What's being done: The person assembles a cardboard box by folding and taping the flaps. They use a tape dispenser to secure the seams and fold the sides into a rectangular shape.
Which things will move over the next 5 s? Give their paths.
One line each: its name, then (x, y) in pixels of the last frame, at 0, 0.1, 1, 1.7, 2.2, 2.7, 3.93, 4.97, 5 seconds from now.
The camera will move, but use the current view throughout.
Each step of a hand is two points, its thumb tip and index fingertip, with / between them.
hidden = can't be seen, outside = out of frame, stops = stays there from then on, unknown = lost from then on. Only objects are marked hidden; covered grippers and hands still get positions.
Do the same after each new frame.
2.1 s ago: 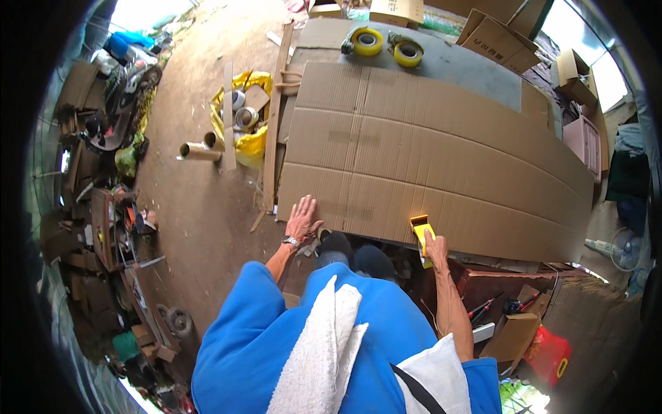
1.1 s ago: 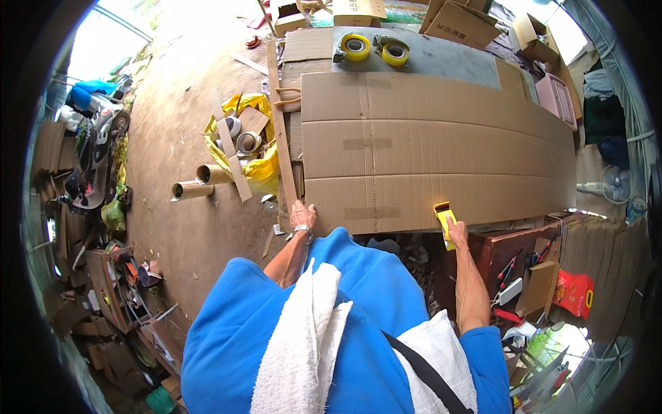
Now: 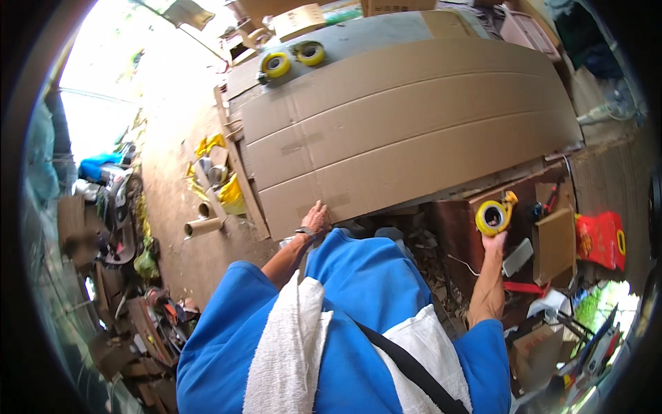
long creased cardboard sheet: (414, 126) (383, 122) stops
rolled corrugated cardboard tube: (204, 226) (204, 226) (204, 226) (204, 226) (199, 234) (200, 248) (211, 241) (313, 149) (314, 148)
white paper label: hidden hidden (181, 244) (181, 244) (184, 245) hidden (147, 281) hidden hidden
left hand: (328, 222)/(326, 207) (329, 225)/(328, 206) (290, 295)/(295, 294) (206, 237)/(211, 238) (202, 233)/(200, 235) (189, 253)/(189, 257) (196, 258)/(190, 265) (260, 172)/(260, 179) (262, 171)/(262, 178)
right hand: (507, 220)/(498, 214) (504, 218)/(494, 215) (334, 228)/(340, 224) (301, 182)/(311, 167) (303, 185)/(310, 169) (294, 190)/(301, 178) (314, 245)/(312, 252) (359, 112)/(358, 118) (359, 111)/(358, 117)

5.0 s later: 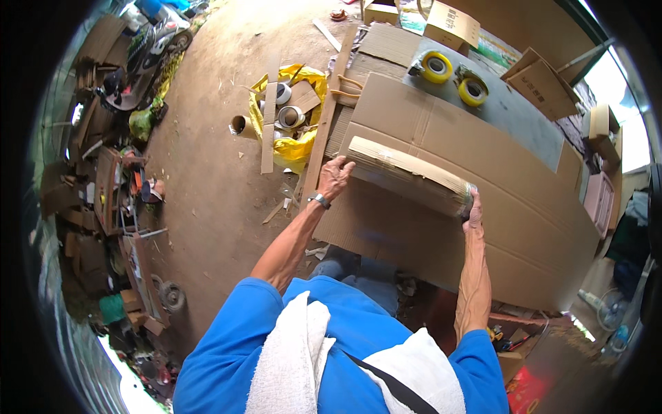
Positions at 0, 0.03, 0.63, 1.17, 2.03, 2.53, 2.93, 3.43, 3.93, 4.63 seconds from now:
rolled corrugated cardboard tube: (410, 176) (410, 175) (414, 181) (409, 183) (408, 168) (395, 160) (389, 155) (396, 164) (408, 170) (388, 155)
red and black utility knife: hidden hidden hidden hidden hidden (489, 339) (472, 339) (498, 343) (476, 147) (474, 137)
white paper label: hidden hidden (348, 168) (298, 134) (398, 59) stops
left hand: (354, 163)/(346, 167) (355, 163)/(348, 166) (332, 168)/(334, 183) (298, 137)/(298, 140) (416, 193)/(431, 162) (402, 174)/(419, 148) (396, 172)/(412, 144) (405, 186)/(419, 153) (448, 210)/(471, 188) (430, 193)/(450, 165)
right hand: (473, 189)/(465, 187) (474, 186)/(466, 186) (475, 188)/(467, 194) (469, 193)/(461, 196) (457, 179)/(452, 188) (474, 350)/(473, 352) (467, 342)/(470, 346) (491, 342)/(489, 344) (475, 149)/(477, 153) (471, 140)/(475, 144)

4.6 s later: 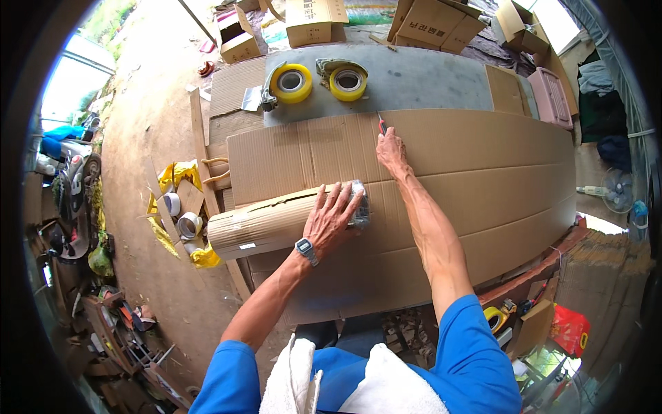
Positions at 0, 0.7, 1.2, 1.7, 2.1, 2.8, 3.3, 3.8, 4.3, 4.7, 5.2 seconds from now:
long creased cardboard sheet: (429, 197) (429, 197) (429, 197) (429, 197) (429, 197) (429, 197) (429, 197) (429, 197) (427, 193) (488, 188) (493, 177)
red and black utility knife: (383, 126) (382, 126) (381, 124) (387, 139) (392, 172) (401, 287) (440, 324) (429, 300) (429, 301) (445, 302) (463, 290)
left hand: (356, 232)/(360, 192) (339, 282)/(338, 247) (335, 272)/(336, 241) (339, 276)/(338, 239) (335, 257)/(337, 236) (334, 267)/(336, 228) (334, 265)/(333, 229) (353, 313)/(356, 279) (363, 309)/(353, 275) (364, 304)/(354, 274) (365, 304)/(355, 275)
right hand: (379, 135)/(387, 135) (379, 135)/(388, 135) (378, 134)/(387, 134) (384, 151)/(394, 151) (390, 183)/(398, 182) (399, 290)/(404, 289) (427, 324)/(426, 329) (430, 286)/(426, 288) (424, 285)/(421, 287) (440, 285)/(436, 287) (460, 274)/(456, 278)

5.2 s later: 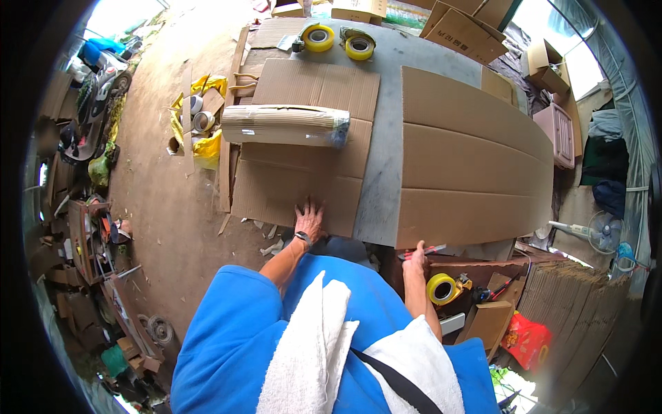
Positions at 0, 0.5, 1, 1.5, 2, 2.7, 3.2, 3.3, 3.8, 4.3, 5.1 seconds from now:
short creased cardboard piece (box sleeve): (305, 150) (302, 155) (304, 158) (308, 163) (318, 164) (313, 166) (312, 160) (311, 157) (300, 174) (292, 175) (289, 170)
rolled corrugated cardboard tube: (286, 125) (286, 125) (286, 125) (277, 132) (293, 138) (296, 141) (294, 141) (296, 140) (291, 161) (295, 205) (294, 204)
red and black utility knife: (422, 252) (429, 223) (423, 220) (415, 215) stops
left hand: (325, 235)/(323, 201) (318, 232)/(317, 206) (288, 228)/(286, 234) (294, 221)/(296, 225) (310, 224)/(315, 222) (293, 221)/(290, 213) (292, 224)/(299, 226) (290, 221)/(298, 225) (300, 234)/(304, 236) (302, 236)/(294, 248) (310, 230)/(304, 206)
right hand: (423, 239)/(420, 246) (422, 224)/(432, 227) (365, 160)/(382, 131) (331, 149)/(321, 110) (350, 166)/(344, 124) (349, 166)/(344, 124) (346, 170)/(342, 128) (347, 169)/(344, 127) (348, 185)/(342, 145) (341, 215)/(328, 184) (345, 204)/(337, 193)

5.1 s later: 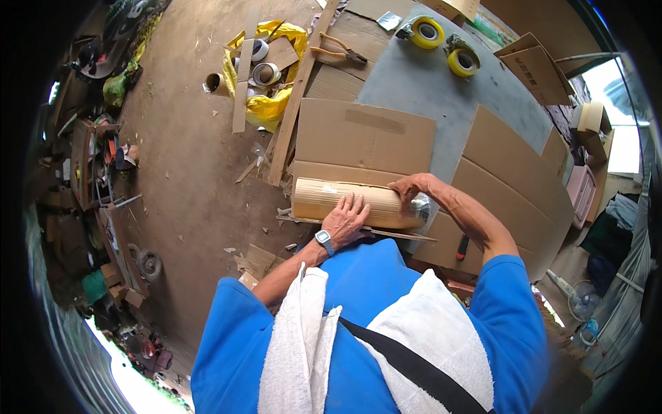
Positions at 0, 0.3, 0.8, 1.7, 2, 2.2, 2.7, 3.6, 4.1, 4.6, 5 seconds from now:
yellow tape dispenser: (451, 304) (451, 304) (451, 304) (451, 304) (451, 304) (451, 304) (451, 304) (451, 304) (447, 297) (442, 294) (438, 267)
short creased cardboard piece (box sleeve): (362, 166) (363, 163) (365, 178) (383, 205) (370, 194) (370, 193) (375, 198) (372, 182) stops
rolled corrugated cardboard tube: (360, 205) (359, 204) (353, 188) hidden hidden hidden (419, 198) (413, 186) hidden hidden hidden
left hand: (367, 233)/(367, 208) (369, 231)/(368, 205) (361, 212)/(358, 202) (358, 213)/(368, 189) (356, 215)/(370, 188) (356, 218)/(368, 187) (357, 218)/(369, 185) (352, 187)/(372, 171) (357, 188)/(372, 169) (363, 194)/(380, 180) (372, 204)/(382, 177)
right hand: (402, 215)/(393, 196) (381, 124)/(383, 105) (370, 158)/(380, 147) (407, 218)/(411, 209) (414, 199)/(404, 210) (410, 195)/(396, 207) (418, 201)/(405, 207) (433, 240)/(428, 237) (446, 301)/(450, 307) (441, 297)/(439, 277) (451, 284)/(445, 268)

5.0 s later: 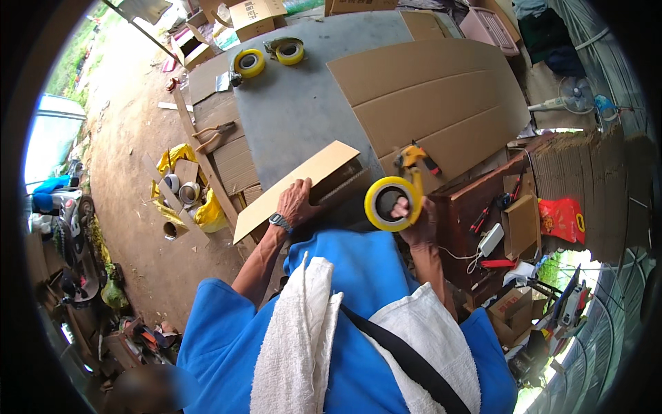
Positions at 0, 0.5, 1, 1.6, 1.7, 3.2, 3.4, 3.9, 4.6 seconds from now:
yellow tape dispenser: (397, 197) (351, 179) (368, 175) (370, 180) (370, 180) (384, 204) (387, 213) (364, 204) (383, 189)
left hand: (322, 205)/(310, 182) (327, 157)/(339, 166) (332, 143)/(334, 148) (340, 157)/(335, 154) (340, 157)/(335, 152) (340, 187)/(341, 164) (342, 187)/(341, 163) (351, 182)/(345, 159) (345, 170)/(335, 171)
right hand: (425, 197)/(405, 192) (356, 200)/(358, 181) (368, 197)/(380, 182) (372, 197)/(381, 200) (372, 198)/(381, 200) (382, 216)/(387, 219) (389, 226)/(393, 229) (359, 205)/(370, 214) (390, 199)/(391, 203)

